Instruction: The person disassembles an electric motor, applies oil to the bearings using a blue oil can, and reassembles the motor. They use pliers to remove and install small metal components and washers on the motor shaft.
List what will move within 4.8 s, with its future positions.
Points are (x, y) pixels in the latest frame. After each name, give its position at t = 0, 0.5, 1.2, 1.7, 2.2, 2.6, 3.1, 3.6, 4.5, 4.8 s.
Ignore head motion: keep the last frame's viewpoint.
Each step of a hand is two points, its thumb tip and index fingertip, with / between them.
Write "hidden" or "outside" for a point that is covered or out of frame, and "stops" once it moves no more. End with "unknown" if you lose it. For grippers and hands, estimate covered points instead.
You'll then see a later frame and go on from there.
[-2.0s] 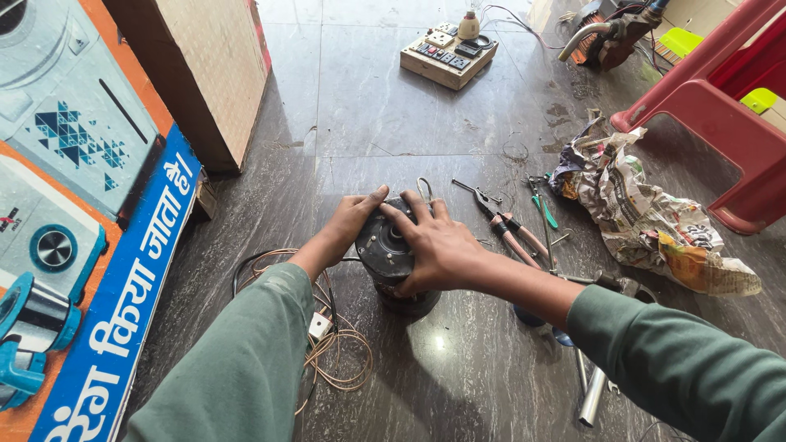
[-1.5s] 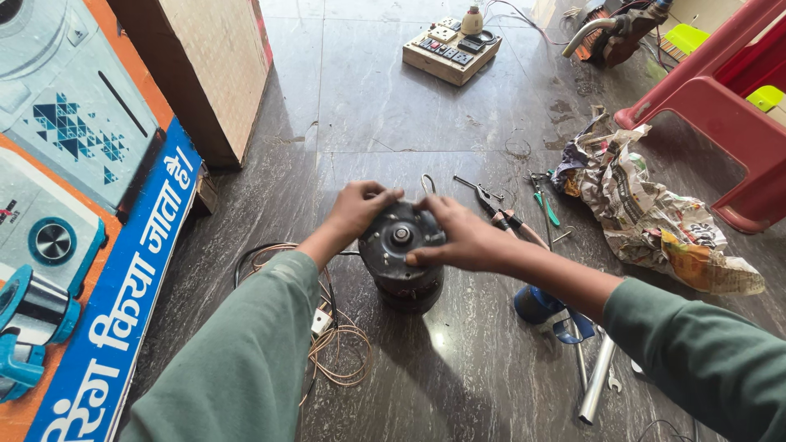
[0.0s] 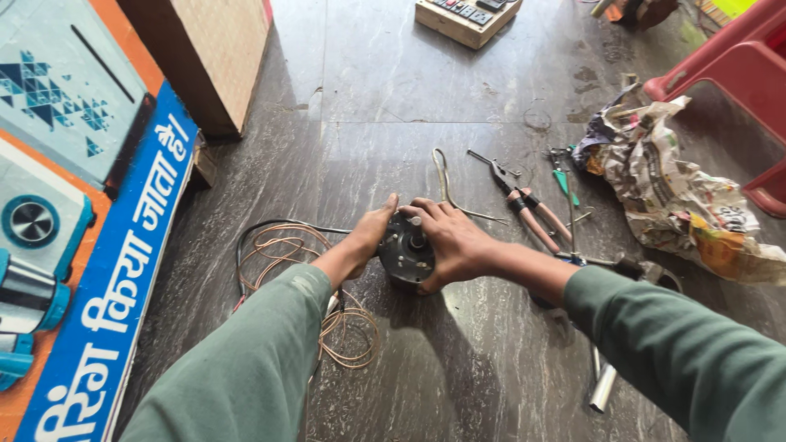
black electric motor: (407, 253) (410, 252) (411, 248) (413, 245) (415, 250) (420, 250) stops
left hand: (394, 195)/(412, 213) (390, 202)/(407, 216) (392, 190)/(418, 213) (388, 192)/(415, 212) (400, 203)/(414, 211) (401, 202)/(412, 221) (402, 209)/(412, 224) (404, 206)/(414, 225) (400, 190)/(399, 197) (406, 207)/(406, 196)
right hand: (427, 289)/(404, 202) (438, 290)/(395, 198) (433, 289)/(406, 200) (426, 290)/(426, 188) (428, 289)/(419, 197) (436, 252)/(429, 202) (441, 254)/(442, 230) (441, 254)/(442, 231) (431, 230)/(439, 221) (434, 231)/(439, 225)

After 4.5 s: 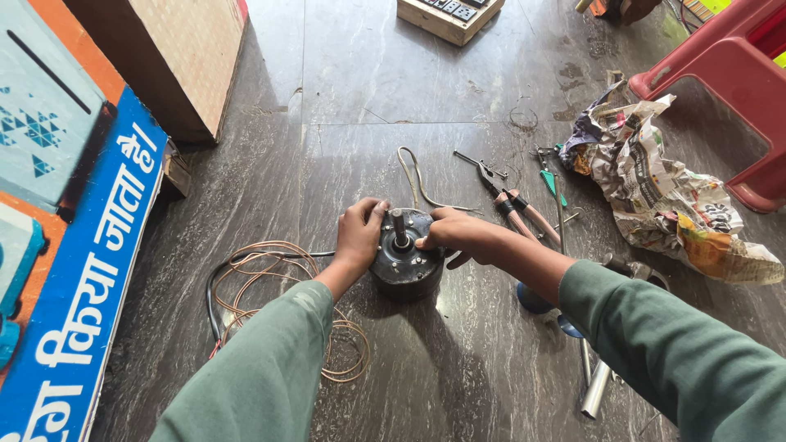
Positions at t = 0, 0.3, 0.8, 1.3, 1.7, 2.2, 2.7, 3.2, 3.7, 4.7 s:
black electric motor: (407, 258) (410, 262) (433, 259) (433, 261) (432, 261) (428, 260) (424, 253) (425, 252) (432, 254) (410, 255)
pink-handled pliers: (508, 204) (508, 204) (508, 204) (508, 204) (508, 204) (508, 204) (508, 204) (508, 204) (508, 204) (484, 252)
left hand: (383, 201)/(383, 208) (390, 220)/(389, 208) (426, 222)/(421, 214) (429, 224)/(426, 211) (427, 223)/(422, 212) (418, 209)/(411, 231) (409, 191)/(397, 211) (413, 193)/(411, 217) (416, 191)/(415, 211) (381, 196)/(380, 218)
right hand: (417, 243)/(425, 232) (420, 244)/(426, 235) (452, 250)/(448, 235) (454, 253)/(449, 238) (453, 253)/(452, 239) (455, 248)/(453, 241) (446, 198)/(439, 230) (451, 202)/(452, 238) (478, 218)/(514, 189) (501, 281)/(497, 257)

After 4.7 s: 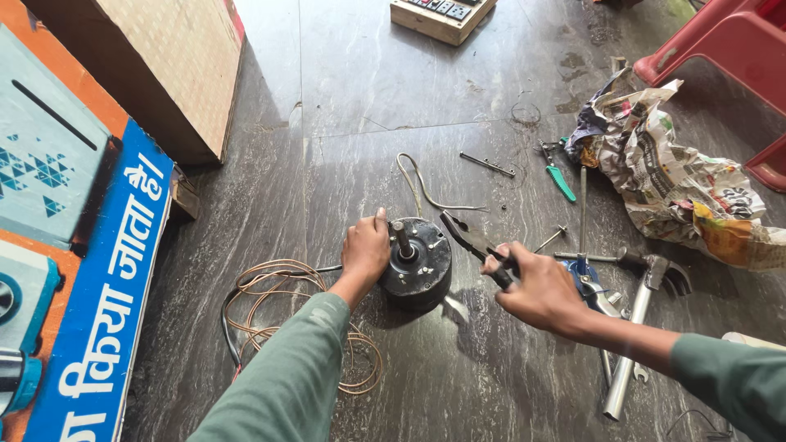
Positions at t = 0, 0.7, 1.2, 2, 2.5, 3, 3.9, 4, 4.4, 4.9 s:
pink-handled pliers: (489, 259) (471, 253) (453, 241) (487, 256) (474, 275) (464, 240) (477, 250) (477, 248) (474, 264) (497, 273)
left hand: (382, 209)/(383, 229) (377, 210)/(381, 228) (369, 212)/(376, 233) (371, 212)/(371, 236) (372, 211)/(371, 233) (374, 210)/(373, 234) (392, 205)/(380, 236) (395, 206)/(384, 237) (389, 205)/(384, 233) (391, 204)/(396, 244)
right hand: (507, 289)/(501, 263) (505, 279)/(492, 249) (490, 257)/(482, 236) (503, 287)/(506, 268) (515, 296)/(491, 270) (490, 259)/(486, 246) (509, 276)/(497, 242) (514, 278)/(510, 247) (514, 289)/(503, 262) (466, 256)/(481, 232)

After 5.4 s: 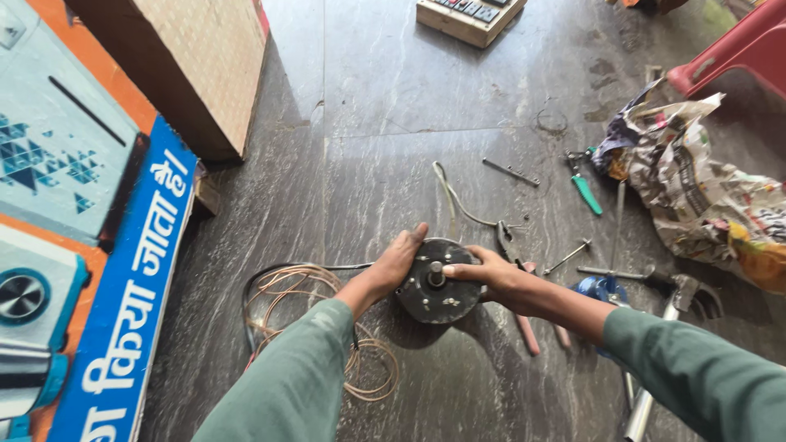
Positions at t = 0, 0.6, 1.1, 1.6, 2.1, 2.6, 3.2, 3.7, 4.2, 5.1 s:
black electric motor: (438, 284) (460, 333) (467, 326) (469, 326) (469, 327) (471, 331) (500, 318) (477, 236) stops
long thin metal bolt: hidden hidden (448, 247) (449, 250) (450, 254) (509, 195) (529, 259) (494, 303) (494, 296) (503, 289)
left hand: (421, 227)/(425, 250) (449, 279)/(456, 279) (444, 253)/(446, 271) (452, 267)/(455, 256) (446, 289)/(446, 265) (461, 379)/(447, 274) (509, 368)/(456, 282) (473, 275)/(430, 197) (472, 279)/(425, 202) (473, 276)/(433, 199)
right hand: (448, 270)/(448, 259) (474, 375)/(464, 299) (494, 368)/(487, 280) (465, 238)/(456, 235) (449, 232)/(444, 230) (529, 202)/(525, 202) (540, 296)/(530, 292) (521, 335)/(513, 347) (521, 327)/(514, 341) (531, 311)/(522, 323)

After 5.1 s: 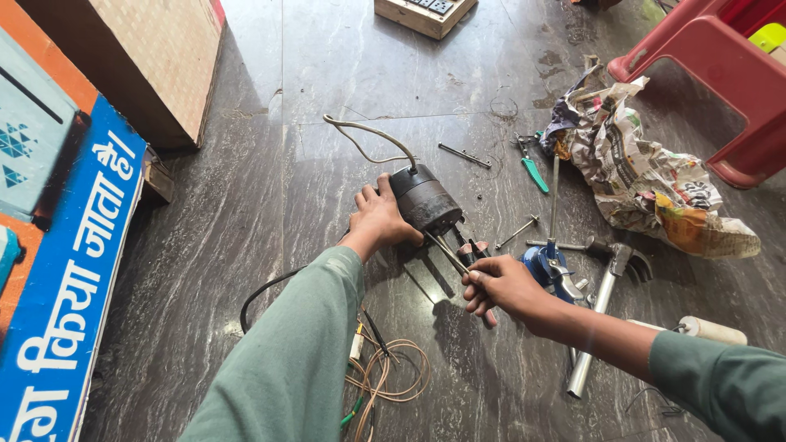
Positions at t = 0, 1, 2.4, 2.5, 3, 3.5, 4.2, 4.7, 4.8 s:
black electric motor: (425, 203) (420, 202) (411, 204) (412, 204) (415, 207) (415, 212) (388, 225) stops
long thin metal bolt: (448, 255) (434, 245) hidden hidden hidden hidden hidden hidden hidden
left hand: (420, 244)/(381, 173) (417, 249)/(376, 176) (411, 250)/(368, 174) (412, 247)/(363, 174) (383, 180)/(380, 178) (376, 178)/(371, 185) (340, 203)/(332, 205) (330, 203)/(331, 211) (328, 199)/(325, 206)
right hand: (473, 272)/(466, 285) (442, 260)/(438, 271) (421, 236)/(431, 243) (421, 237)/(436, 244) (416, 239)/(416, 248) (419, 234)/(417, 246) (500, 252)/(494, 234) (480, 234)/(481, 225) (475, 224)/(475, 215)

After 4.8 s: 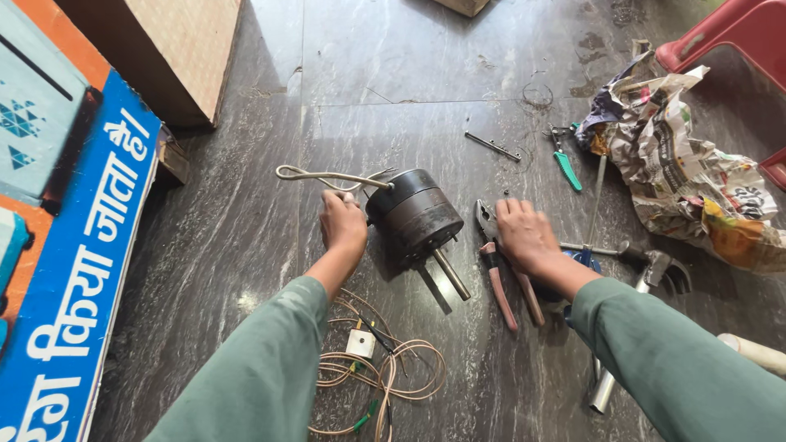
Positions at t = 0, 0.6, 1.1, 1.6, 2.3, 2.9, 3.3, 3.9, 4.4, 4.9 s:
left hand: (347, 192)/(343, 199) (459, 223)/(458, 193) (462, 238)/(464, 231) (460, 216)/(453, 208) (448, 197)/(442, 195) (449, 187)/(438, 188) (449, 180)/(439, 183) (447, 175)/(438, 177) (446, 184)/(438, 184) (507, 256)/(517, 239)
right hand: (504, 225)/(504, 215) (468, 250)/(463, 249) (478, 240)/(468, 251) (475, 235)/(472, 244) (483, 217)/(478, 233) (485, 224)/(480, 220) (486, 205)/(478, 216) (491, 215)/(490, 213) (479, 232)/(472, 216) (532, 237)/(527, 245)

